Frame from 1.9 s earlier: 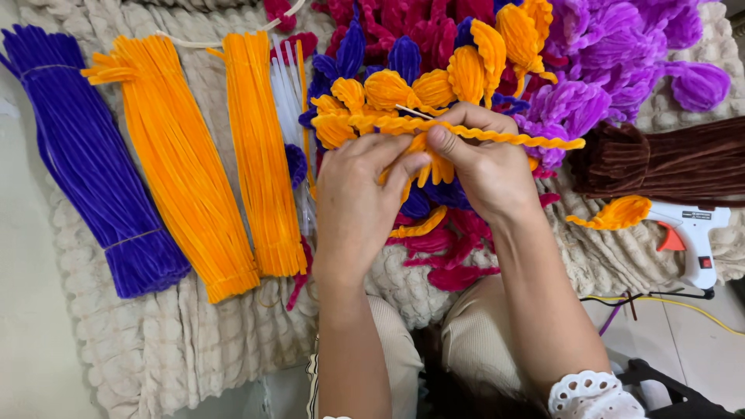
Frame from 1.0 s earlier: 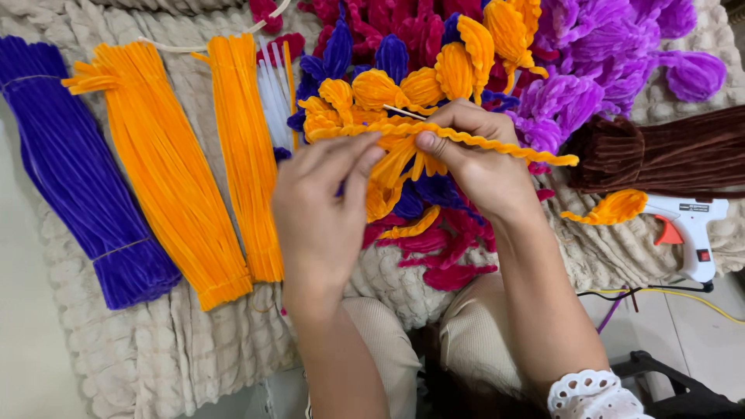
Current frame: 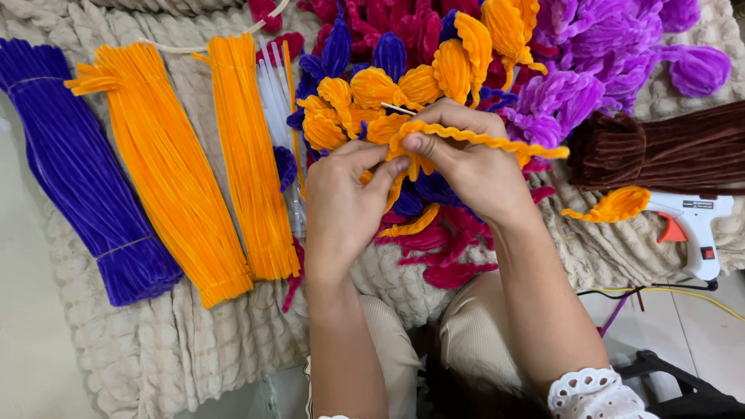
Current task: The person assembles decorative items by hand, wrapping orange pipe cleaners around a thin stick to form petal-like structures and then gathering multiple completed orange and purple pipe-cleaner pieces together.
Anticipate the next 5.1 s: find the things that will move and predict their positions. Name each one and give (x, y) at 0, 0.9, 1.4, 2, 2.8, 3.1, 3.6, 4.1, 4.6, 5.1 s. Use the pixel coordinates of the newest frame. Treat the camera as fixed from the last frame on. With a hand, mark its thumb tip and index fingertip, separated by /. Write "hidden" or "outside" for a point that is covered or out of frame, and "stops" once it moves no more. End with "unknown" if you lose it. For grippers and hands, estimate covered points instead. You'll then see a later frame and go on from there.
orange pipe-cleaner petal: (407, 144) (378, 130) (380, 123) (363, 110) (351, 112) (337, 109) (347, 109) (335, 121) (345, 132) (353, 146)
left hand: (408, 158)/(402, 171) (381, 137)/(378, 130) (389, 144)/(386, 146) (382, 132)/(381, 147) (380, 119)/(379, 136) (373, 115)/(370, 118) (389, 119)/(383, 118) (377, 114)/(363, 107) (331, 112)/(330, 75) (346, 151)/(349, 170)
right hand: (404, 138)/(406, 134) (389, 159)/(379, 150) (393, 152)/(383, 140) (450, 104)/(449, 81) (399, 134)/(389, 115) (384, 140)/(378, 129) (393, 123)/(395, 117) (379, 124)/(376, 110) (376, 128)/(376, 127) (369, 138)/(360, 150)

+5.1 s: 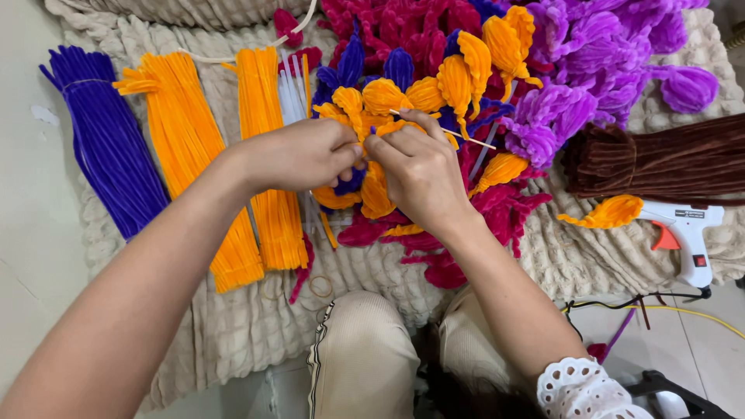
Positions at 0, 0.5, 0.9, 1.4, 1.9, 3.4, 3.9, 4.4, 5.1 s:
orange pipe-cleaner petal: (362, 148) (372, 163) (371, 141) (373, 186) hidden (430, 146) (437, 88) (421, 89) (405, 85)
left hand: (355, 152)/(358, 170) (347, 161)/(343, 179) (358, 132)/(357, 154) (357, 181)/(337, 210) (371, 135)/(363, 150) (433, 150)/(426, 184) (471, 85)/(441, 111) (415, 67)/(420, 85) (363, 82)/(379, 74)
right hand: (377, 140)/(368, 151) (388, 150)/(370, 152) (376, 154)/(374, 161) (376, 170)/(379, 183) (379, 138)/(390, 164) (439, 148)/(439, 135) (493, 77)/(498, 94) (457, 91)/(464, 87) (420, 112)/(426, 124)

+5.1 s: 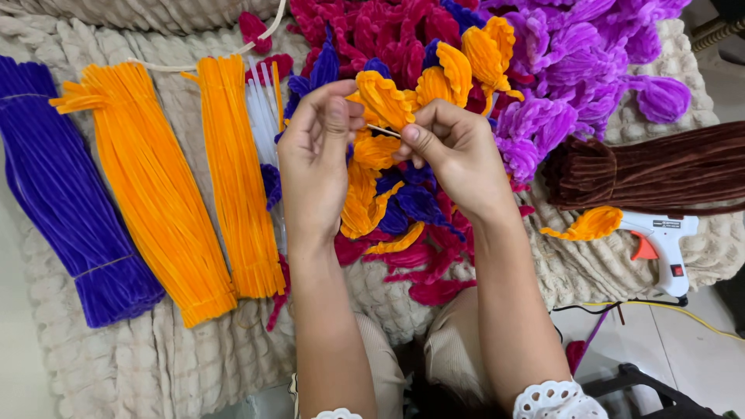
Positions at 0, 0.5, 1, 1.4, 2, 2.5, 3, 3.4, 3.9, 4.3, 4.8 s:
orange pipe-cleaner petal: (384, 101) (361, 124) (356, 127) (356, 129) (366, 134) (371, 133) (371, 139) (371, 145) (385, 133) (395, 141) (398, 145)
left hand: (338, 101)/(356, 90) (349, 116)/(351, 119) (326, 105)/(343, 129) (317, 110)/(340, 127) (339, 112)/(351, 149) (336, 115)/(362, 145) (331, 115)/(364, 129) (334, 118)/(367, 126) (383, 131)/(391, 133) (387, 137)/(403, 146) (393, 147)/(403, 153)
right hand: (401, 128)/(408, 140) (373, 151)/(370, 142) (380, 136)/(363, 141) (382, 137)/(370, 144) (389, 136)/(377, 145) (393, 139)/(381, 147) (397, 144)/(389, 152) (394, 148)/(385, 152) (407, 127)/(401, 125) (425, 137)/(409, 147) (411, 143)/(396, 141)

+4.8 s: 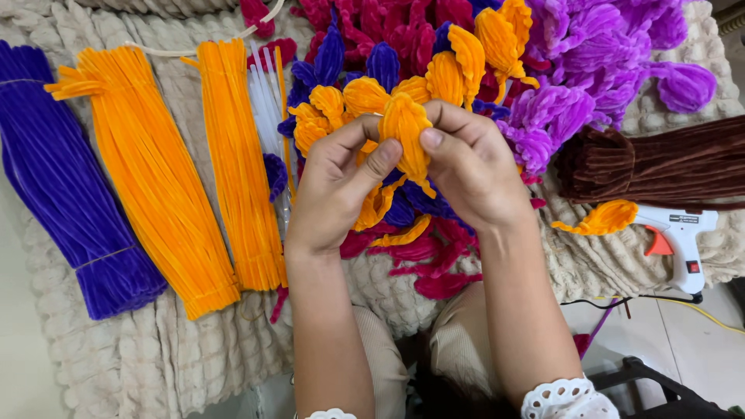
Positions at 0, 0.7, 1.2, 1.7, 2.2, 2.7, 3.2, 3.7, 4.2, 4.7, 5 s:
orange pipe-cleaner petal: (406, 135) (400, 133) (390, 132) (381, 124) (390, 131) (384, 127) (381, 119) (385, 116) (381, 122) (386, 120) (391, 119)
left hand: (402, 137)/(413, 144) (395, 136)/(404, 143) (390, 137)/(396, 142) (381, 133)/(388, 138) (378, 143)/(394, 135) (368, 138)/(381, 142) (375, 133)/(380, 126) (377, 135)/(377, 126) (373, 142)/(369, 132) (374, 134)/(373, 126) (381, 136)/(380, 127)
right hand: (420, 134)/(404, 131) (408, 142)/(396, 144) (400, 137)/(385, 144) (405, 123)/(394, 138) (397, 159)/(378, 137) (406, 137)/(380, 138) (397, 129)/(378, 129) (382, 142)/(368, 126) (396, 140)/(373, 130) (399, 130)/(375, 112) (389, 138)/(376, 124)

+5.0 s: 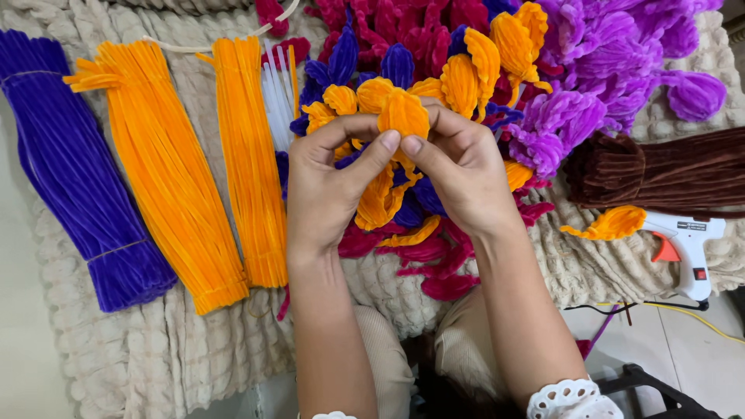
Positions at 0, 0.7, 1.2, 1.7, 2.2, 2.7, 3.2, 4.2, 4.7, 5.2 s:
orange pipe-cleaner petal: (403, 121) (376, 108) (405, 73) (388, 102) stops
slimmer bundle of orange pipe cleaners: (253, 163) (253, 163) (253, 163) (229, 165) (212, 133) (243, 124) (254, 122) (270, 109) (198, 168) (198, 168)
small bunch of orange pipe cleaners: hidden hidden hidden hidden hidden hidden (228, 129) (103, 156) (215, 136) (355, 125)
left hand: (395, 137)/(394, 128) (351, 118)/(360, 118) (260, 174)/(244, 165) (225, 189)/(217, 182) (232, 173)/(219, 162) (263, 172)/(258, 165) (243, 167)/(252, 156) (113, 216)/(136, 248) (222, 184)/(256, 169) (310, 157)/(320, 161)
right hand: (404, 139)/(391, 125) (392, 145)/(380, 135) (433, 101)/(451, 107) (375, 142)/(360, 136) (258, 227)/(272, 145) (289, 199)/(311, 116) (307, 212)/(325, 116) (309, 179)/(338, 115) (282, 195)/(267, 163) (342, 144)/(323, 145)

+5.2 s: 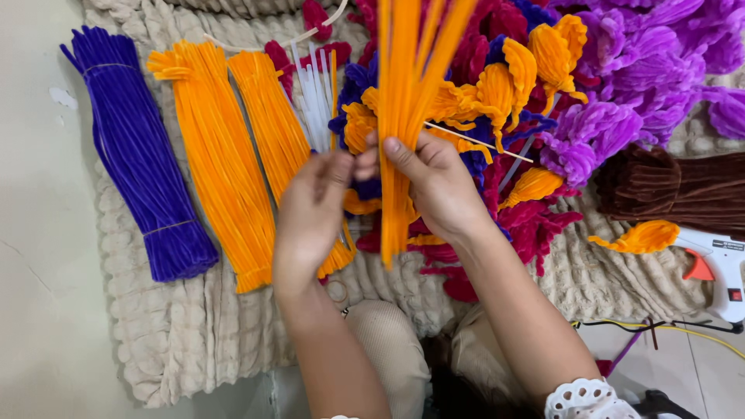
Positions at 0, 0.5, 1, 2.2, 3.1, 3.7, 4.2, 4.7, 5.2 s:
small bunch of orange pipe cleaners: (398, 122) (373, 134) (378, 132) (398, 131) (355, 164) (352, 179) (334, 171) (343, 206) (353, 214)
few loose orange pipe cleaners: hidden (321, 141) (300, 145) (289, 146) (348, 243) stops
left hand: (354, 149)/(359, 156) (349, 139)/(353, 142) (324, 138)/(328, 131) (305, 143)/(319, 136) (330, 135)/(316, 119) (342, 147)/(364, 110) (291, 139)/(317, 134) (284, 144)/(298, 138) (293, 140)/(317, 133)
right hand: (384, 139)/(366, 140) (363, 169)/(344, 189) (359, 166)/(336, 181) (377, 148)/(360, 147) (353, 182)/(341, 214) (358, 215)/(356, 246) (355, 193)/(352, 212) (390, 224)/(339, 221) (376, 239)/(355, 239)

